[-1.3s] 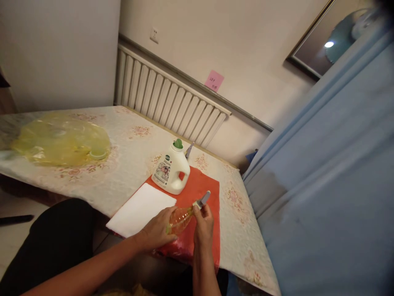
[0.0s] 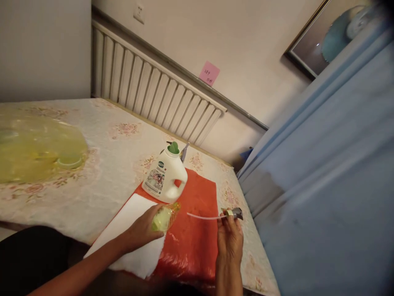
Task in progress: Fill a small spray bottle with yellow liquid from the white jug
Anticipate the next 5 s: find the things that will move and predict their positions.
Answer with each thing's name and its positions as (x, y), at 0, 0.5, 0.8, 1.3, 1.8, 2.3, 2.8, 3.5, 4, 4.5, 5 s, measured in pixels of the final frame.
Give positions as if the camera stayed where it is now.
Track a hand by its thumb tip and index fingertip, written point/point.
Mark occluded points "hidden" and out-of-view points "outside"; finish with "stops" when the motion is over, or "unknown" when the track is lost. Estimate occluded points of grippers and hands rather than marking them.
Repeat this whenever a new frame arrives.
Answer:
small translucent yellow bottle: (165, 217) (160, 209) (157, 208) (156, 205) stops
gray trigger spray head with tube: (235, 214) (203, 200) (190, 207) (184, 215) (177, 210) stops
left hand: (161, 231)/(165, 204) (156, 218)/(166, 197) (151, 217)/(163, 195) (149, 216)/(162, 193) stops
right hand: (229, 214)/(231, 211) (202, 207)/(204, 209) (193, 219)/(192, 218) (190, 226)/(189, 224) (176, 222)/(175, 217) (166, 229)/(164, 220) stops

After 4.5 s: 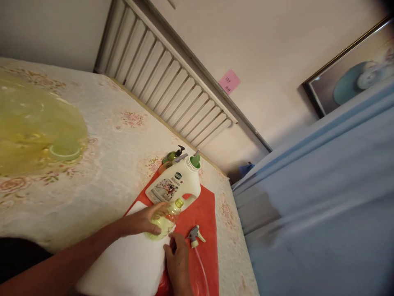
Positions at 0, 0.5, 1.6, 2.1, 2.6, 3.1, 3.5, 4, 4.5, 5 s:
small translucent yellow bottle: (164, 220) (164, 220) (165, 221) (165, 217) (165, 223) (166, 226) (167, 224) (168, 202) stops
white jug with green spout: (175, 183) (175, 183) (175, 183) (175, 183) (176, 184) (173, 181) (194, 177) (219, 208) (216, 232) (217, 235)
left hand: (160, 233)/(169, 204) (160, 234)/(169, 204) (159, 233)/(170, 205) (159, 233)/(168, 204) (159, 238)/(172, 207) (156, 245)/(172, 211) (157, 242)/(173, 211) (165, 215)/(169, 191) (166, 211)/(169, 192) (164, 211)/(168, 192)
right hand: (170, 247)/(169, 236) (170, 248)/(169, 236) (172, 234)/(174, 227) (175, 228)/(176, 224) (187, 195)/(188, 192) (185, 187)/(187, 188) (207, 185)/(210, 186) (234, 210)/(238, 216) (230, 230)/(230, 230) (231, 231)/(229, 231)

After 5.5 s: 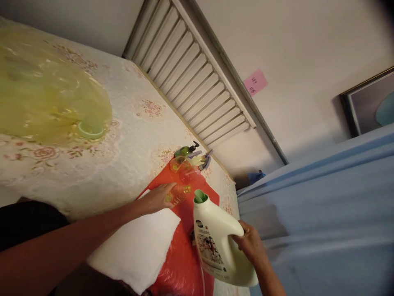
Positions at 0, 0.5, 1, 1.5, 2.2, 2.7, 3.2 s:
right hand: (233, 233)/(233, 235) (232, 231)/(231, 231) (234, 227)/(233, 229) (235, 226)/(234, 228) (236, 225)/(234, 226) stops

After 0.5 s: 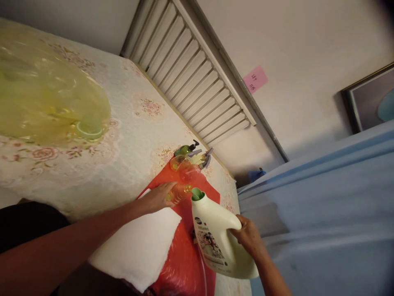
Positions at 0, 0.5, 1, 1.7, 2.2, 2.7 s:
right hand: (233, 229)/(232, 229) (234, 225)/(234, 227) (236, 224)/(235, 226) (237, 223)/(234, 224) stops

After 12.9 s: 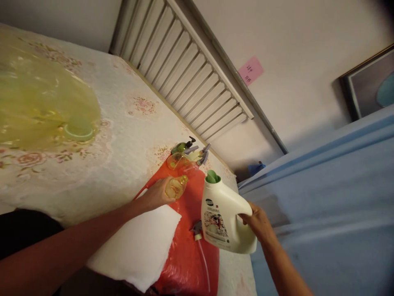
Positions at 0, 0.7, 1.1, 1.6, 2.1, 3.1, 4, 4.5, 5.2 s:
small translucent yellow bottle: (175, 188) (155, 196) (172, 227) (184, 237) (195, 245) (195, 247) (196, 246) (194, 247) (194, 248)
gray trigger spray head with tube: (197, 229) (197, 229) (197, 229) (202, 227) (244, 227) (217, 231) (224, 236) (218, 237) (218, 237)
white jug with green spout: (225, 217) (195, 182) (192, 183) stops
left hand: (176, 197)/(176, 183) (159, 208)/(156, 183) (174, 241)/(173, 211) unknown
right hand: (240, 212)/(239, 212) (206, 191)/(206, 181) (206, 198)/(208, 189) (199, 236)/(199, 235) (247, 242)/(244, 232) (219, 250)/(217, 237) (222, 254)/(222, 239) (219, 256)/(216, 243) (212, 251)/(215, 244)

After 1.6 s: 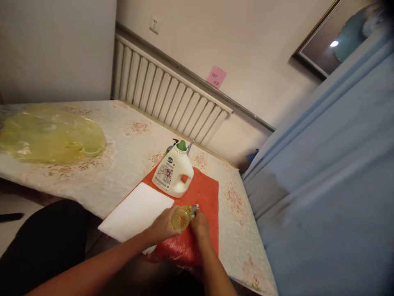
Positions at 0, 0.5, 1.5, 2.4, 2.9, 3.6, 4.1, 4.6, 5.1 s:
small translucent yellow bottle: (171, 211) (184, 219) (184, 220) stops
gray trigger spray head with tube: (195, 210) (225, 198) (198, 202) (204, 205) (198, 206) stops
right hand: (190, 214)/(190, 215) (221, 204)/(221, 200) (193, 211)/(194, 204) (195, 212)/(199, 205) (192, 214)/(192, 208) (189, 214)/(194, 210) (189, 209)/(196, 213) (188, 212)/(192, 207) (189, 214)/(192, 210)

